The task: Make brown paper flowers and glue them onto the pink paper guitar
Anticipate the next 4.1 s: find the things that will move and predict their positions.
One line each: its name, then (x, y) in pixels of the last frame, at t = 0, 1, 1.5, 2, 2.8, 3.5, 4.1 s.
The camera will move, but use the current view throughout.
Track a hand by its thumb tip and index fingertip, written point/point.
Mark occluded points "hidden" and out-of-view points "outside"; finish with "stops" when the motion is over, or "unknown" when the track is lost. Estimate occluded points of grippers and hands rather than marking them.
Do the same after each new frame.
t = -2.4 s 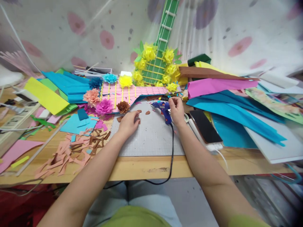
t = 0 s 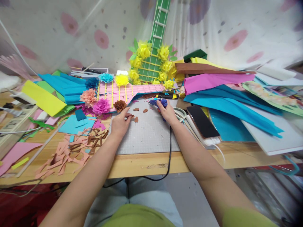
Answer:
blue hot glue gun: (160, 103) (160, 104) (160, 104) (159, 104) (157, 108) (152, 112) (152, 112)
left hand: (130, 117)/(129, 108) (130, 116)/(126, 106) (130, 116)/(126, 107) (128, 115)/(125, 104) (133, 117)/(122, 102) (134, 116)/(120, 106) (134, 116)/(121, 107)
right hand: (157, 101)/(159, 102) (157, 101)/(159, 102) (154, 110)/(157, 106) (154, 109)/(156, 107) (152, 113)/(154, 113) (148, 118)/(147, 115) (147, 118)/(147, 117)

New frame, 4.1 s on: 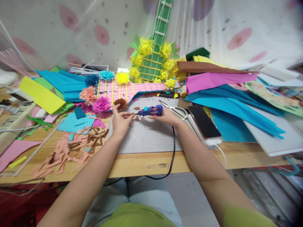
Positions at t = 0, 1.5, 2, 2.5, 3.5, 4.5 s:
blue hot glue gun: (153, 111) (153, 111) (158, 105) stops
small brown paper petal: (132, 115) (132, 114) (113, 103) (118, 108) (135, 101) (125, 104)
left hand: (135, 115)/(121, 105) (135, 114)/(122, 105) (114, 103)/(100, 100) (122, 106)/(111, 105) (128, 111)/(123, 91) (121, 104)/(111, 87)
right hand: (148, 117)/(148, 116) (149, 118)/(148, 115) (151, 107)/(154, 106) (134, 107)/(136, 106) (136, 101)/(137, 100) (126, 106)/(128, 100)

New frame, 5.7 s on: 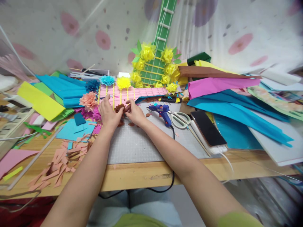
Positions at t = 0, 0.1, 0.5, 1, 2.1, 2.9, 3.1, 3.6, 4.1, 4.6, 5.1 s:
small brown paper petal: (132, 124) (132, 124) (132, 124) hidden (136, 120) (139, 118) (139, 118) stops
left hand: (122, 109)/(111, 95) (122, 108)/(111, 95) (121, 108)/(111, 94) (135, 114)/(137, 110) (134, 121)/(134, 117) (141, 118)/(133, 114) (141, 118)/(132, 114) (141, 119)/(132, 114) (142, 119)/(132, 114) (142, 119)/(133, 114) (143, 120)/(137, 116)
right hand: (127, 113)/(125, 105) (127, 113)/(125, 104) (127, 109)/(128, 101) (171, 95)/(174, 94) (155, 114)/(159, 114) (159, 119)/(161, 120) (157, 120)/(157, 118) (156, 120)/(155, 116) (156, 120)/(155, 116) (156, 120)/(155, 116) (159, 112)/(161, 117)

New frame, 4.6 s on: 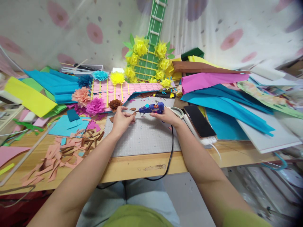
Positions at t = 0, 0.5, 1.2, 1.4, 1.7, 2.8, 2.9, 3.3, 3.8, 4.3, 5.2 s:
blue hot glue gun: (154, 109) (159, 103) stops
small brown paper petal: (134, 113) (135, 113) (130, 105) (128, 104) (124, 104) (119, 109) (119, 109) (118, 108) (119, 107) hidden hidden
left hand: (136, 114)/(127, 110) (137, 115)/(131, 111) (131, 106)/(128, 106) (130, 106)/(127, 106) (126, 104)/(125, 104) (117, 106)/(107, 89) (117, 106)/(106, 89) (117, 106)/(105, 90) (116, 105)/(105, 90) (117, 106)/(105, 91) (133, 118)/(136, 112)
right hand: (149, 114)/(149, 111) (153, 106)/(155, 112) (150, 100)/(153, 99) (129, 106)/(132, 106) (125, 101)/(129, 103) (119, 111)/(125, 106) (118, 111)/(123, 107) (119, 110)/(120, 110) (119, 107)/(120, 105) (124, 108)/(123, 103) unknown

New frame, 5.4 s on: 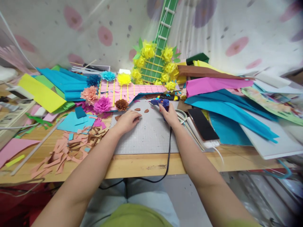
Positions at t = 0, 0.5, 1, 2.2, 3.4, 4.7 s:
blue hot glue gun: (162, 104) (162, 104) (162, 104) (162, 104) (161, 104) (159, 111)
small brown paper petal: hidden (135, 114) (135, 112) (142, 115) (139, 113) (139, 114)
left hand: (138, 120)/(142, 117) (138, 115)/(137, 114) (139, 113)/(134, 113) (141, 116)/(140, 108) (141, 113)/(138, 111) (141, 114)/(135, 112)
right hand: (159, 105)/(162, 104) (157, 106)/(161, 103) (154, 107)/(154, 104) (145, 113)/(148, 108) (158, 106)/(162, 105) (154, 116)/(156, 116)

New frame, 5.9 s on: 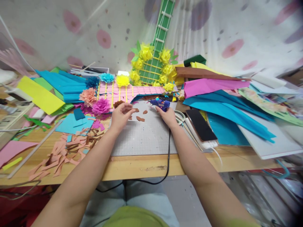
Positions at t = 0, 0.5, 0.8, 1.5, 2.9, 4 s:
small brown paper petal: (134, 110) (108, 99) (109, 106) (112, 110) (116, 109) hidden
left hand: (136, 110)/(132, 107) (107, 100)/(103, 93) (110, 106)/(106, 101) (111, 110)/(108, 104) (117, 109)/(111, 105) (139, 116)/(140, 116)
right hand: (155, 107)/(158, 111) (162, 103)/(171, 99) (144, 107)/(148, 102) (118, 107)/(121, 95) (119, 107)/(122, 98) (152, 99)/(145, 103)

